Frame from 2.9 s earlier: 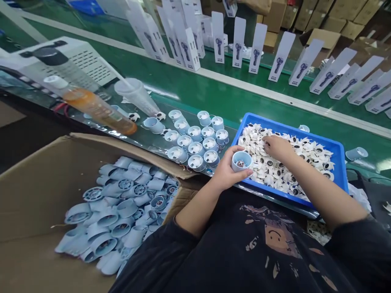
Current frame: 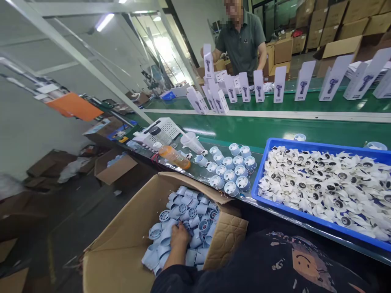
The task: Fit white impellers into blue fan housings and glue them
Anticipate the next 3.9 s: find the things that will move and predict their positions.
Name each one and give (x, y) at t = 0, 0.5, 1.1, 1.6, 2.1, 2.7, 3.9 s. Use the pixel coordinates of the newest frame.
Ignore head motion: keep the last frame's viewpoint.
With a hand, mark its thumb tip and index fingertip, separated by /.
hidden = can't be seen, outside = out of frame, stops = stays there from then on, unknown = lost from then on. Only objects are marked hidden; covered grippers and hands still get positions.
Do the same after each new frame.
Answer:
light blue fan housing: hidden (201, 175) (386, 250) (376, 255) (285, 198) (262, 193) (299, 206)
white plastic impeller: hidden hidden hidden hidden hidden (302, 185) (303, 206)
left hand: (188, 231)/(184, 224) (207, 177)/(191, 162) outside outside/(390, 241) (299, 212)/(292, 188) (275, 204)/(268, 183) (310, 215)/(305, 197)

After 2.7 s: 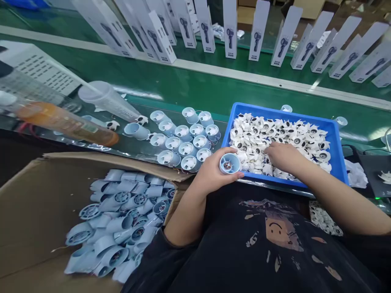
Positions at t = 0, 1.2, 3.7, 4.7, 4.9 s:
light blue fan housing: (230, 164) (266, 171) hidden hidden hidden
light blue fan housing: hidden hidden (118, 196) (318, 186) (329, 197)
white plastic impeller: (267, 152) (270, 171) hidden hidden hidden
left hand: (243, 173)/(236, 153) (275, 178)/(272, 163) (124, 191)/(127, 194) (322, 193)/(328, 179) (335, 202)/(335, 189)
right hand: (271, 157)/(268, 154) (275, 173)/(271, 169) unknown

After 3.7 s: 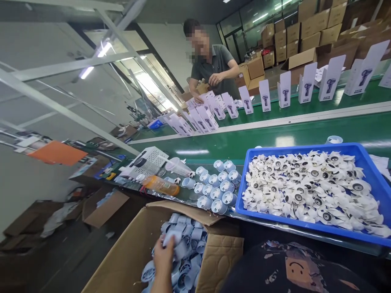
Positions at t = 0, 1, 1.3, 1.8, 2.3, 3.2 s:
light blue fan housing: (172, 238) (333, 229) (355, 246) (331, 223) (269, 191) (263, 198)
left hand: (176, 234)/(178, 236) (342, 239)/(342, 219) (368, 254)/(358, 233) (340, 241)/(338, 215) (273, 197)/(270, 181) (271, 207)/(267, 186)

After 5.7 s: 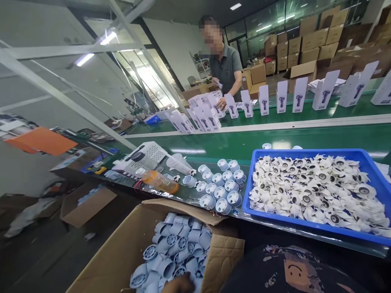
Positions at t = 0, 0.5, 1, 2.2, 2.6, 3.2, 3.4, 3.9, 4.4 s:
light blue fan housing: hidden (189, 204) (352, 228) (319, 219) (260, 187) (263, 185) (262, 188) (293, 216) (291, 209)
white plastic impeller: hidden hidden hidden hidden hidden hidden (292, 184) (300, 217) (294, 211)

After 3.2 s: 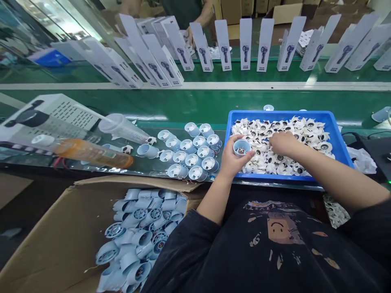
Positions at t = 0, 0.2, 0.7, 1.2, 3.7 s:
light blue fan housing: (242, 148) (242, 151) (272, 174) (272, 168) hidden
white plastic impeller: hidden (271, 146) (278, 174) (274, 169) hidden
left hand: (254, 152)/(242, 138) (252, 158)/(241, 139) (282, 185)/(284, 161) (277, 175)/(277, 154) (230, 213)/(236, 182)
right hand: (268, 149)/(270, 146) (270, 148)/(269, 145) (282, 176)/(278, 170) (281, 175)/(278, 175) outside

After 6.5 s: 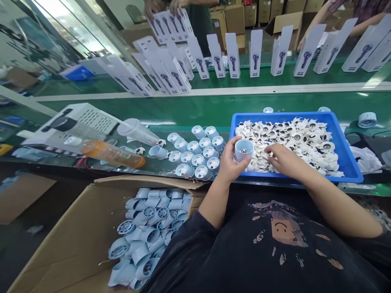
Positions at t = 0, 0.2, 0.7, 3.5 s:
light blue fan housing: (244, 151) (251, 157) (279, 170) hidden
white plastic impeller: (268, 154) (282, 154) hidden hidden
left hand: (251, 157)/(241, 139) (261, 167)/(255, 146) (289, 177)/(289, 157) (208, 193)/(200, 170)
right hand: (266, 158)/(265, 154) (284, 154)/(276, 150) (284, 168)/(280, 169) outside

